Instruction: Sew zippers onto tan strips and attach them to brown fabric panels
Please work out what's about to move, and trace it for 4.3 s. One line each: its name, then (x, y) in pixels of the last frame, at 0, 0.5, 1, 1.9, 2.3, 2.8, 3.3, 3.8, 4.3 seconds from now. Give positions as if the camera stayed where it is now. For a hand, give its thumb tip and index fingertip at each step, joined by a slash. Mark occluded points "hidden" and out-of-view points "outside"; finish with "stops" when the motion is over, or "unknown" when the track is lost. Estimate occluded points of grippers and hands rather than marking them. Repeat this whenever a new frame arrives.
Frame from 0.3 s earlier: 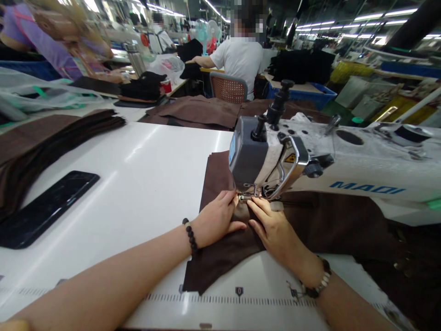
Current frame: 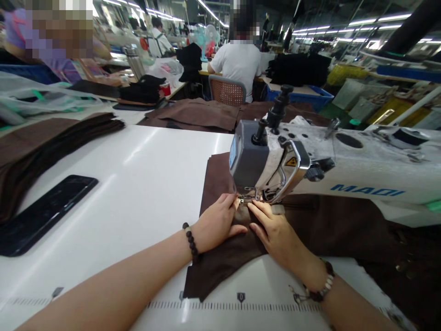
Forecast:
brown fabric panel with zipper: (284, 222) (286, 222) (286, 222) (286, 222) (281, 223) (265, 263) (259, 263) (256, 264) (253, 264)
left hand: (248, 233)/(243, 204) (247, 230)/(242, 206) (248, 229)/(243, 204) (248, 225)/(241, 201) (244, 226)/(239, 200) (246, 240)/(244, 215) stops
right hand: (253, 223)/(246, 205) (253, 222)/(247, 204) (253, 219)/(247, 202) (252, 218)/(248, 200) (255, 221)/(256, 200) (262, 220)/(251, 204) (255, 225)/(245, 207) stops

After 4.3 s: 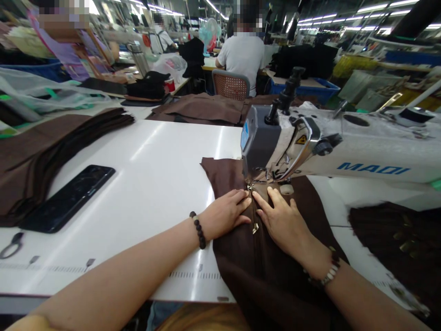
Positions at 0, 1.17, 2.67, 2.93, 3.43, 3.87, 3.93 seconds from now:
brown fabric panel with zipper: (262, 243) (267, 244) (295, 249) (299, 248) (303, 253) (298, 267) (295, 268)
left hand: (252, 222)/(252, 200) (251, 244)/(253, 232) (266, 303)/(268, 294) (274, 306)/(264, 304) (277, 307)/(269, 304) (271, 306)/(260, 305) (271, 305)/(259, 306)
right hand: (261, 210)/(253, 192) (267, 218)/(254, 210) (334, 322)/(309, 289) (342, 325)/(311, 304) (334, 322)/(308, 295) unknown

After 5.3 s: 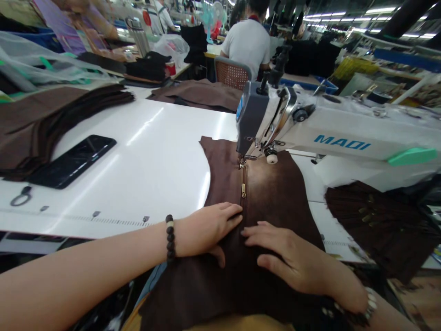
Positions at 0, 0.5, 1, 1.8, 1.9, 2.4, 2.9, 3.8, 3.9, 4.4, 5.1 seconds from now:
brown fabric panel with zipper: (248, 230) (247, 231) (246, 228) (250, 221) (250, 220) (250, 219) (248, 213) (245, 199) (246, 198) (247, 197) (245, 192)
left hand: (224, 269)/(243, 218) (236, 269)/(241, 217) (236, 265)/(240, 222) (247, 262)/(248, 226) (247, 260)/(247, 226) (246, 256)/(247, 223) (243, 233)/(244, 207) (241, 201)/(244, 185) (240, 202)/(244, 185) (239, 219)/(245, 199) (238, 212)/(244, 194)
right hand: (256, 254)/(245, 238) (249, 210)/(244, 193) (246, 203)/(244, 190) (252, 207)/(246, 193) (252, 207)/(247, 193) (251, 203)/(246, 189) (247, 189)/(246, 176) (245, 171)/(243, 166) (245, 173)/(244, 166) (250, 191)/(245, 175) (249, 185)/(244, 172)

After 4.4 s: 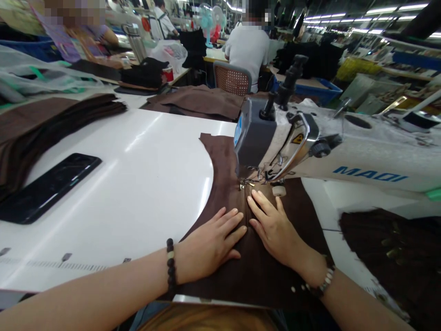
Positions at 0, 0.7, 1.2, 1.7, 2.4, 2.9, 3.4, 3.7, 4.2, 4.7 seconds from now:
brown fabric panel with zipper: (249, 228) (248, 221) (247, 205) (248, 204) (249, 192) (248, 192) (247, 191) (247, 189) (257, 210) (265, 219)
left hand: (241, 257)/(247, 230) (240, 247)/(246, 224) (242, 227)/(247, 210) (244, 229)/(247, 207) (244, 213)/(245, 196) (244, 209)/(244, 195) (244, 209)/(243, 195) (243, 207)/(245, 194) (233, 198)/(234, 192) (248, 218)/(241, 195)
right hand: (254, 219)/(247, 199) (252, 212)/(246, 194) (251, 198)/(245, 188) (250, 196)/(244, 189) (253, 189)/(249, 194) (258, 191)/(252, 195) (258, 190)/(251, 192) (256, 190)/(251, 193) (254, 229)/(257, 208) (252, 204)/(247, 187)

